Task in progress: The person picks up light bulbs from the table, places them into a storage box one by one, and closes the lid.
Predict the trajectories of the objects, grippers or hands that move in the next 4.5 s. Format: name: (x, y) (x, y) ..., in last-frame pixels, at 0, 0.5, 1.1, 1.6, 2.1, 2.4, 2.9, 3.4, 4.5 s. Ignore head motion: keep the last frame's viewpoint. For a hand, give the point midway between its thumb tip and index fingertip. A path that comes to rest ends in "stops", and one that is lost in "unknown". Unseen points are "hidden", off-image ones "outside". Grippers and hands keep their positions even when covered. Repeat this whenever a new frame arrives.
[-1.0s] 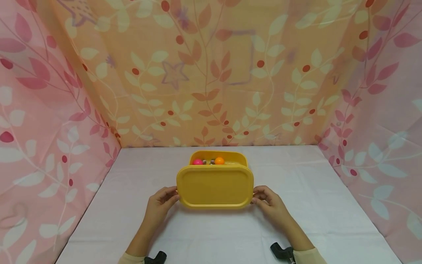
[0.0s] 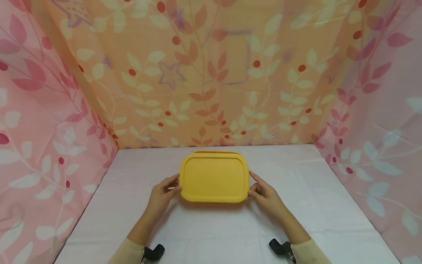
yellow plastic box lid: (214, 177) (216, 172) (216, 166) (215, 163) (215, 164) (215, 167) stops
left hand: (179, 182) (185, 177) (187, 173) (188, 169) (189, 168) (189, 171) (189, 173) (189, 173) (184, 179)
right hand: (249, 183) (247, 179) (244, 174) (242, 171) (241, 171) (241, 172) (242, 173) (242, 173) (247, 179)

